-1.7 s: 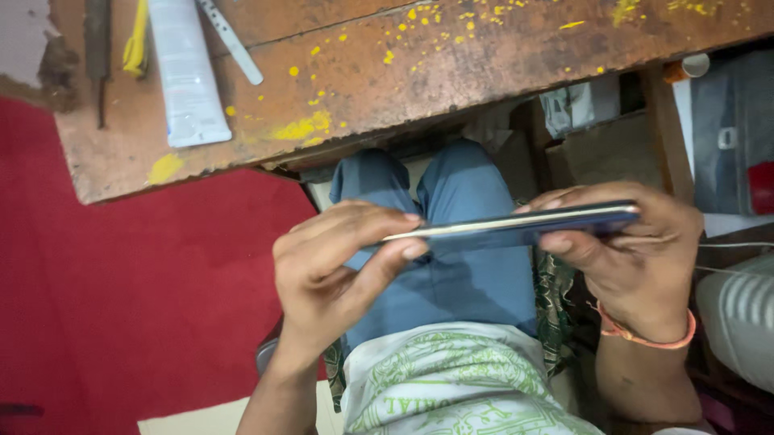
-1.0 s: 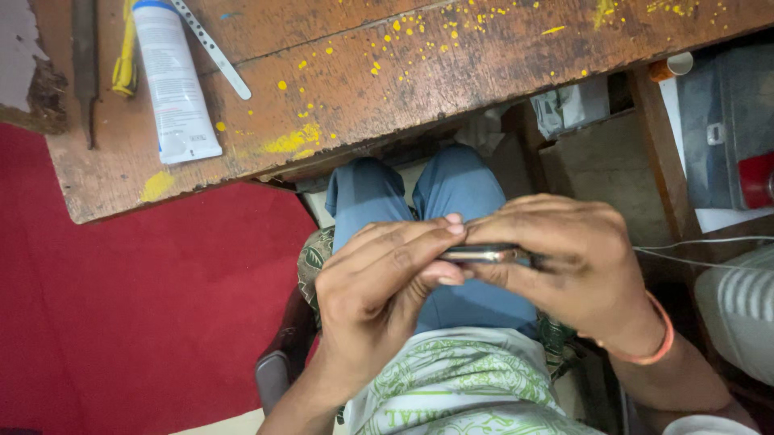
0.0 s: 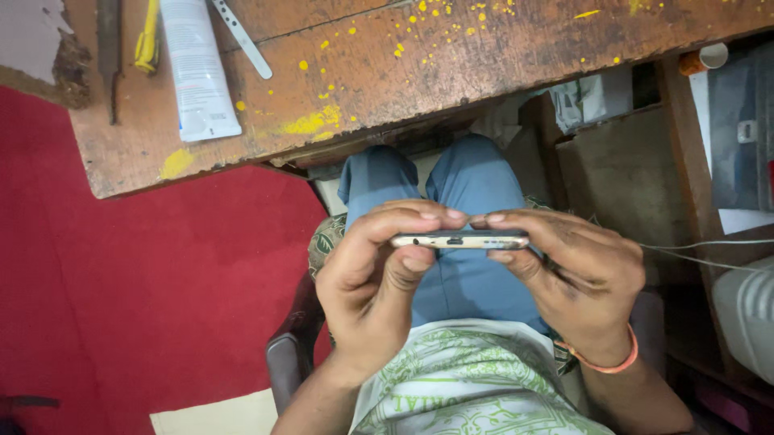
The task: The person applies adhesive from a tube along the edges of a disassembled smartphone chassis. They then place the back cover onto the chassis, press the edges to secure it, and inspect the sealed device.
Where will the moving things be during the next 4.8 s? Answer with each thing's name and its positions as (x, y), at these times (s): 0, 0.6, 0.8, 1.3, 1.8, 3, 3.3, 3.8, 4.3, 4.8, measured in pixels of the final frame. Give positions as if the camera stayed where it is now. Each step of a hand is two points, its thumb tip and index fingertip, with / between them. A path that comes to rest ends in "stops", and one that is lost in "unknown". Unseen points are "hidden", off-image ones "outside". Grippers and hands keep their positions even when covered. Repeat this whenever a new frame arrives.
blue smartphone: (460, 240) (470, 252) (466, 254) (527, 246) (493, 242) (489, 244) (487, 251) (474, 246) (492, 237) (488, 225)
left hand: (427, 262)/(431, 218) (496, 282)/(482, 226) (495, 284)/(479, 226) (422, 277)/(426, 234) (465, 272)/(415, 234) (477, 258)/(401, 214) (511, 277)/(406, 229) (510, 270)/(396, 211) (544, 323)/(386, 169) (219, 213)/(253, 183)
right hand: (490, 246)/(499, 215) (486, 249)/(499, 224) (482, 249)/(492, 222) (546, 261)/(617, 177) (534, 272)/(575, 236) (528, 259)/(553, 240) (523, 265)/(551, 243) (492, 277)/(529, 241) (508, 250)/(559, 239) (528, 238)/(556, 227)

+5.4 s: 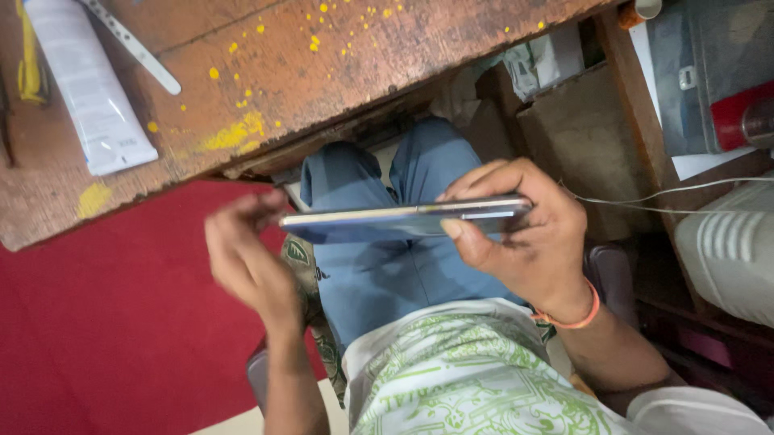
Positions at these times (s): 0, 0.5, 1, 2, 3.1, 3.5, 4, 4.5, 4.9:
blue smartphone: (405, 220) (395, 220) (344, 211) (396, 235) (450, 200) (455, 214) (450, 200) (437, 218) (419, 235)
left hand: (224, 215)/(248, 195) (520, 255)/(460, 198) (482, 224)/(465, 201) (161, 187)/(183, 190) (384, 195)/(388, 183) (449, 243)/(425, 195) (409, 223)/(397, 203) (411, 235)/(396, 204) (456, 243)/(398, 227)
right hand: (449, 222)/(471, 201) (448, 228)/(461, 188) (439, 222)/(456, 191) (452, 215)/(451, 187) (464, 210)/(481, 184) (431, 235)/(436, 194) (428, 227)/(468, 179) (444, 231)/(452, 202) (438, 240)/(442, 211)

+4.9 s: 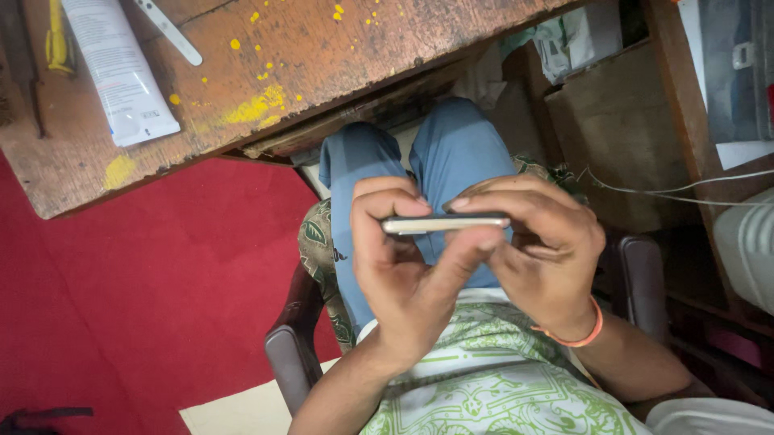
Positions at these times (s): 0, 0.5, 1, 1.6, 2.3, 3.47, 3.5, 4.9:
blue smartphone: (445, 224) (455, 215) (464, 203) (435, 224) (468, 214) (462, 226) (464, 226) (425, 204)
left hand: (486, 234)/(424, 214) (431, 230)/(428, 209) (383, 221)/(420, 185) (483, 232)/(411, 212) (323, 207)/(361, 193) (476, 240)/(358, 181) (483, 244)/(357, 180) (341, 161)/(343, 146)
right hand: (465, 230)/(471, 199) (466, 232)/(479, 196) (474, 217)/(485, 181) (461, 230)/(459, 201) (519, 239)/(533, 213) (504, 257)/(526, 223) (502, 258)/(524, 223) (516, 202)/(490, 193)

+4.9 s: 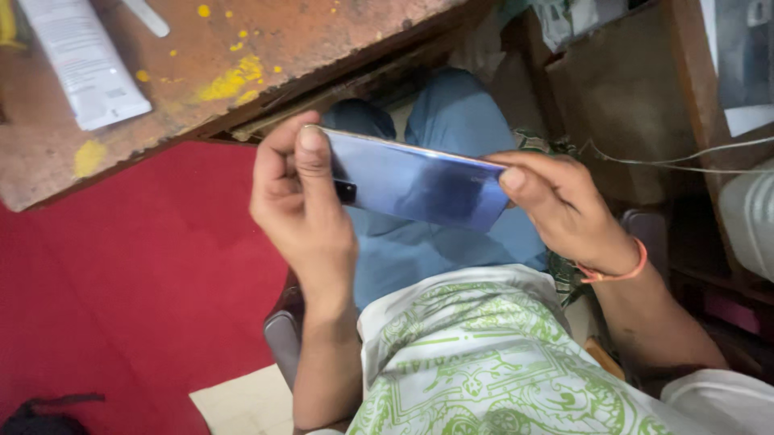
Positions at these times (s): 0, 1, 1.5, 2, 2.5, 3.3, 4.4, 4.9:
blue smartphone: (409, 181) (386, 153) (447, 118) outside outside outside outside outside
left hand: (313, 137)/(317, 121) (281, 137)/(282, 112) (332, 173)/(316, 118) outside (267, 54)/outside outside (364, 179)/(303, 174) (324, 141)/(321, 136)
right hand: (506, 176)/(479, 167) (478, 195)/(451, 179) (574, 98)/(534, 87) outside outside outside (431, 157)/(469, 103) (397, 69)/(416, 36)

